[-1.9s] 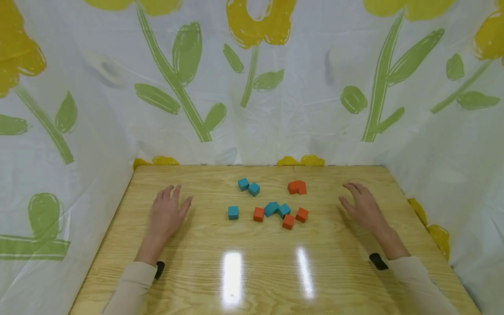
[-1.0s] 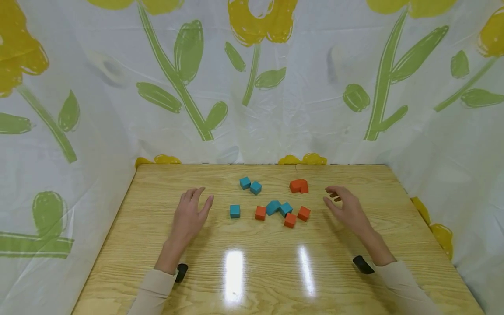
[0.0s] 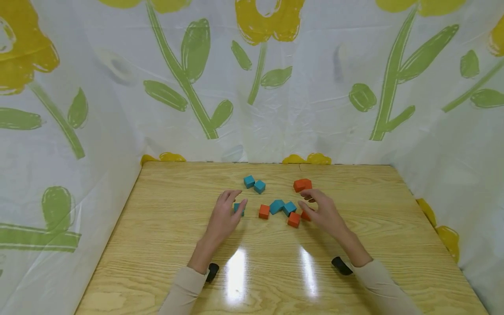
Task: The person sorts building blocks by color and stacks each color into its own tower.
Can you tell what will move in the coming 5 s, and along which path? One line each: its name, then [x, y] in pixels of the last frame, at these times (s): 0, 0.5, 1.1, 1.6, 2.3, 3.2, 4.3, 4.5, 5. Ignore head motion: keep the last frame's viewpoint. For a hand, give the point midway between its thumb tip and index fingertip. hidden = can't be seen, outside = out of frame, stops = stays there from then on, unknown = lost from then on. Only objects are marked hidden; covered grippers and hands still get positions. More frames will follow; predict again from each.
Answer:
red cube block: [264, 212] [264, 212] [264, 212] [264, 212] [258, 221] [245, 237] [238, 245] stops
left hand: [243, 197] [255, 202] [261, 207] [261, 211] [255, 220] [243, 239] [238, 249] stops
right hand: [298, 201] [284, 203] [268, 209] [265, 213] [258, 223] [245, 241] [236, 250] [238, 248] [250, 239]

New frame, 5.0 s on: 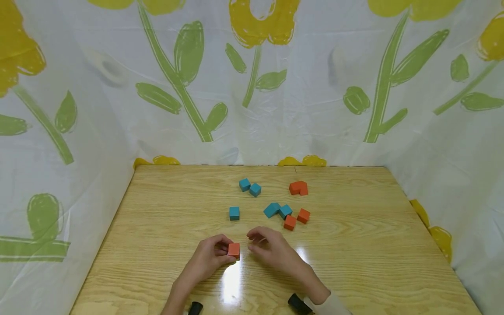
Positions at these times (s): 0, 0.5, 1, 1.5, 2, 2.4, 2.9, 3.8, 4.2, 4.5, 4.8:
red cube block: [290, 223] [290, 223] [290, 223] [290, 223] [289, 225] [286, 229] [272, 236] [252, 248] [247, 247] stops
right hand: [246, 243] [265, 230] [283, 223] [285, 224] [284, 228] [280, 231] [268, 238] [246, 250] [241, 252] stops

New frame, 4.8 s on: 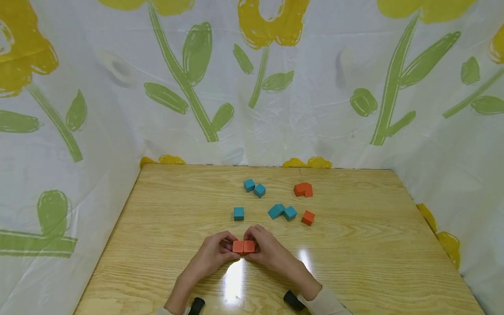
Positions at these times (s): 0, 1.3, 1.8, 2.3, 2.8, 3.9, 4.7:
red cube block: [308, 218] [308, 218] [308, 218] [307, 221] [300, 224] [263, 235] [246, 244]
right hand: [243, 251] [291, 223] [302, 217] [304, 222] [296, 227] [260, 238] [242, 247]

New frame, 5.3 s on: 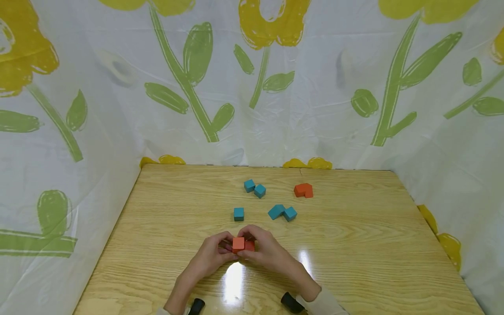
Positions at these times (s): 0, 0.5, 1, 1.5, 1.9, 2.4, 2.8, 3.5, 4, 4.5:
right hand: [235, 248] [234, 248] [236, 248] [252, 232] [265, 220] [280, 207] [289, 197] [296, 191] [296, 194] [292, 199]

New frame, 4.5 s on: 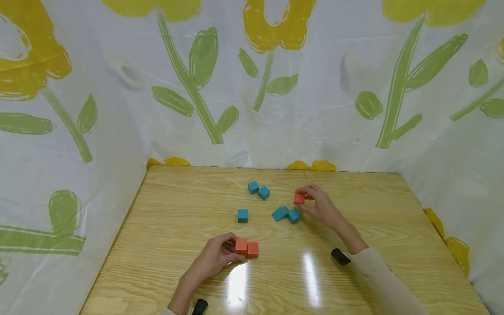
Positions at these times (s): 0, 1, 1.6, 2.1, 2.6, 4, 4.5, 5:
red cube block: [299, 199] [280, 222] [266, 234] [258, 242] [253, 244] stops
right hand: [295, 201] [277, 225] [262, 237] [252, 246] [247, 249] [275, 219] [288, 202] [301, 192]

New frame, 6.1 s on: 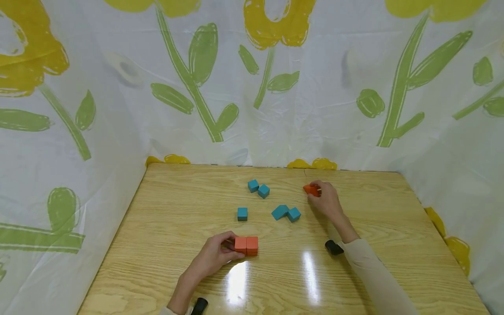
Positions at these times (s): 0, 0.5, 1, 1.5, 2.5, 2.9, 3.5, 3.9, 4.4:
red triangular block: [312, 190] [306, 193] [299, 197] [289, 206] [260, 227] [250, 236] [247, 241] stops
right hand: [309, 191] [305, 194] [298, 199] [288, 208] [262, 228] [250, 236] [244, 242] [244, 242] [249, 239]

